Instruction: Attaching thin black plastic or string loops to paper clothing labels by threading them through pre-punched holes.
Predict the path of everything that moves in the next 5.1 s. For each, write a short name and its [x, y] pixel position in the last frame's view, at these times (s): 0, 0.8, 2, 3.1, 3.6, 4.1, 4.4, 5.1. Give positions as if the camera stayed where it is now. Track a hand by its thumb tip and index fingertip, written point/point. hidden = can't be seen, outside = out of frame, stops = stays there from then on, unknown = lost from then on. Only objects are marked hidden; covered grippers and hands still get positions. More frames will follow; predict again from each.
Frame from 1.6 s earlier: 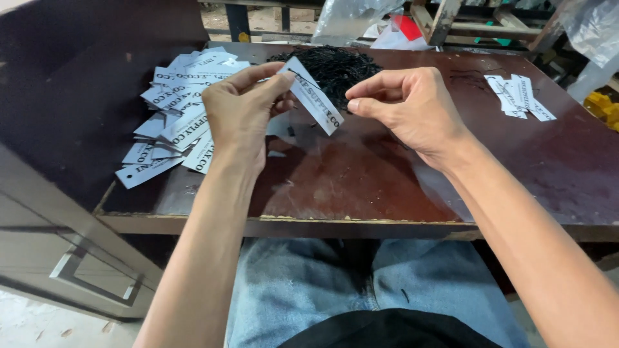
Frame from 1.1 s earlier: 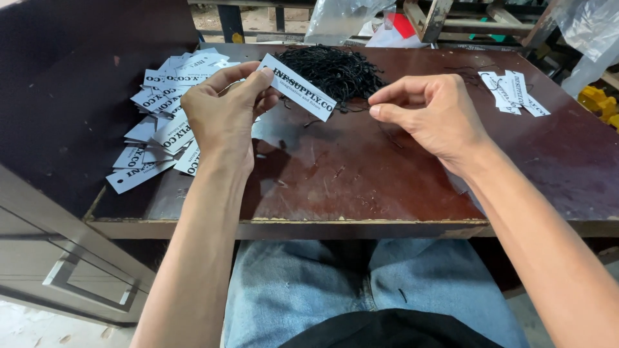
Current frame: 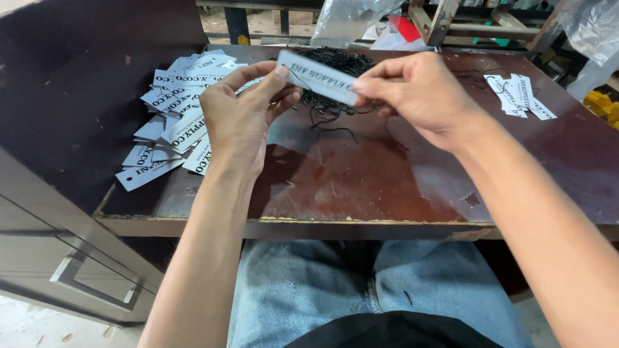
white printed paper label: [318, 78] [540, 98] [531, 96] stops
white printed paper label: hidden hidden hidden [306, 99] [324, 98] stops
thin black string: [302, 82] [481, 74] hidden hidden hidden hidden hidden hidden
thin black string: hidden hidden [343, 105] [330, 97] [342, 92] stops
left hand: [288, 69]/[281, 69] [294, 79]/[298, 83] [242, 121]/[213, 95] [316, 108]/[308, 70] [331, 104]/[334, 90] [331, 103]/[336, 101] [331, 101]/[338, 99] [333, 105]/[344, 106]
right hand: [359, 86]/[358, 91] [537, 84]/[545, 99] [345, 105]/[347, 116] [324, 95]/[325, 107] [334, 92]/[331, 102] [335, 87]/[331, 98] [335, 85]/[330, 98] [349, 77]/[334, 96]

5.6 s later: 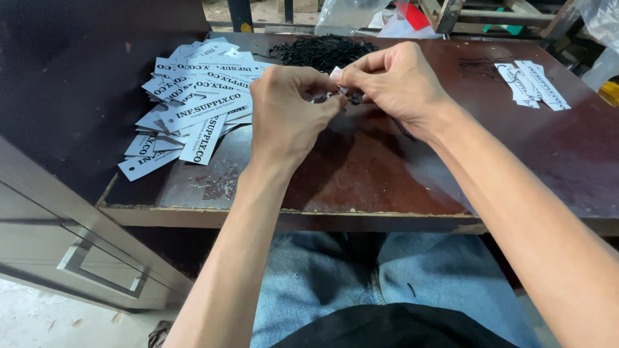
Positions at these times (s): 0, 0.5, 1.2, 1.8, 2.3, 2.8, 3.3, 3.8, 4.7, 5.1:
white printed paper label: [331, 85] [336, 112] [361, 120] [367, 130] [366, 131] [369, 130] [342, 137] [340, 139] [338, 145] [338, 145]
thin black string: [340, 89] [337, 80] [341, 74] [347, 88] [359, 92] [359, 92] [347, 110] [342, 124] [354, 101] [374, 124]
left hand: [342, 94]/[345, 85] [342, 85]/[322, 66] [353, 77]/[349, 79] [350, 98]/[351, 101] [345, 111]/[349, 111] [345, 108]/[350, 110] [310, 114]/[314, 107] [309, 118]/[322, 114] [335, 53]/[358, 90] [330, 95]/[338, 91]
right hand: [330, 74]/[339, 85] [336, 70]/[333, 81] [343, 72]/[340, 75] [353, 83]/[346, 96] [370, 84]/[362, 86] [358, 97]/[358, 89] [350, 110]/[343, 104] [339, 126]/[339, 127] [356, 93]/[350, 98] [365, 90]/[355, 86]

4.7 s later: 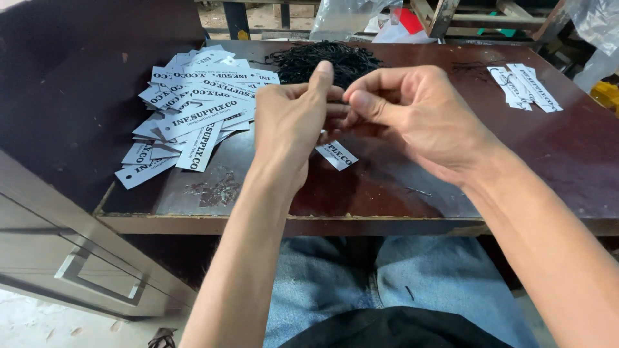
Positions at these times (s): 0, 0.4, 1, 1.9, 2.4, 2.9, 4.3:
thin black string: [347, 108] [368, 130] [347, 105] [355, 131] [354, 119] [352, 119] [371, 145]
left hand: [329, 62]/[352, 97] [324, 102]/[332, 98] [343, 114]/[341, 107] [336, 142]/[309, 136] [322, 137]/[322, 125] [324, 139]/[317, 115] [329, 154]/[332, 166]
right hand: [349, 100]/[343, 105] [358, 97]/[348, 93] [357, 96]/[351, 97] [355, 124]/[361, 136] [358, 117]/[359, 132] [358, 118]/[355, 118] [364, 111]/[360, 121]

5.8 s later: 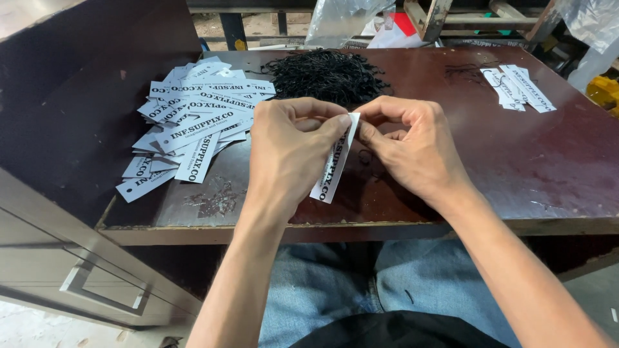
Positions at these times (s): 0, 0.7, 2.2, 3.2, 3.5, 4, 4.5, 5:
white printed paper label: [335, 158] [335, 171] [268, 131] [440, 83] [501, 88] [496, 93] stops
white printed paper label: hidden hidden hidden hidden hidden [236, 148] [235, 151] [309, 177]
thin black string: [364, 153] [348, 127] [366, 107] [435, 65] [475, 102] [470, 106] stops
thin black string: hidden hidden hidden [382, 128] [382, 128] [382, 128] [382, 128] [389, 144]
left hand: [352, 117]/[354, 120] [339, 115]/[348, 126] [245, 106]/[233, 101] [306, 120]/[304, 117] [291, 131]/[296, 126] [254, 141]/[259, 132] [251, 140]/[237, 126] [338, 180]/[324, 158]
right hand: [344, 124]/[343, 130] [341, 129]/[341, 127] [362, 112]/[362, 111] [459, 98]/[466, 90] [510, 93]/[526, 89] [382, 116]/[376, 107] [394, 130]/[384, 135] [394, 142]/[388, 147]

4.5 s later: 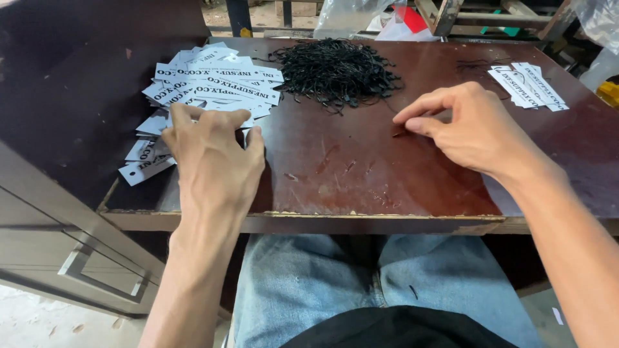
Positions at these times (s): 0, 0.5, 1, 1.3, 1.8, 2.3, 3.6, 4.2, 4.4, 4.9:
white printed paper label: [242, 138] [319, 166] [338, 205] [329, 170] [312, 102] [338, 103] [369, 112] [360, 129] [355, 132] [350, 142]
thin black string: [394, 116] [402, 135] [387, 128] [370, 109] [379, 103] [374, 111] [377, 108] [382, 111] [374, 113] [367, 120]
left hand: [259, 127]/[244, 113] [350, 170]/[334, 148] [356, 225]/[366, 198] [346, 152]/[350, 139] [314, 42]/[314, 51] [304, 79]/[303, 100] [365, 130]/[378, 119] [371, 139]/[376, 115] [370, 144]/[386, 126] [360, 149]/[375, 144]
right hand: [407, 122]/[395, 127] [406, 134]/[399, 139] [384, 124]/[385, 137] [371, 110]/[364, 118] [379, 103]/[375, 112] [375, 110]/[368, 115] [372, 112]/[370, 109] [388, 112]/[406, 93] [376, 107]/[396, 102] [364, 123]/[363, 117]

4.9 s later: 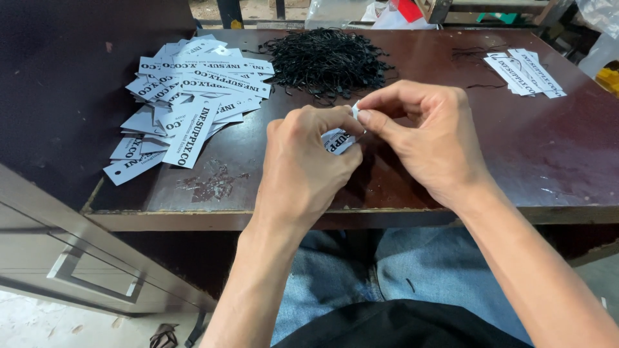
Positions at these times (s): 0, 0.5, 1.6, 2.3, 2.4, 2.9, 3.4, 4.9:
white printed paper label: [341, 135] [345, 134] [315, 111] [307, 104] [305, 105] [308, 92] [311, 88] [529, 70]
thin black string: [357, 112] [364, 111] [378, 82] [408, 82] [407, 86] [287, 61] [286, 57] hidden
left hand: [351, 142]/[367, 137] [367, 110]/[360, 117] [319, 87]/[316, 88] [304, 82]/[294, 86] [302, 80]/[294, 87] [299, 79]/[288, 91] [303, 78]/[292, 90] [283, 106]/[292, 99]
right hand: [356, 115]/[355, 109] [360, 107]/[359, 103] [409, 86]/[404, 69] [452, 84]/[451, 76] [449, 89]/[447, 81] [347, 123]/[339, 126] [350, 114]/[346, 121] [364, 101]/[372, 106]

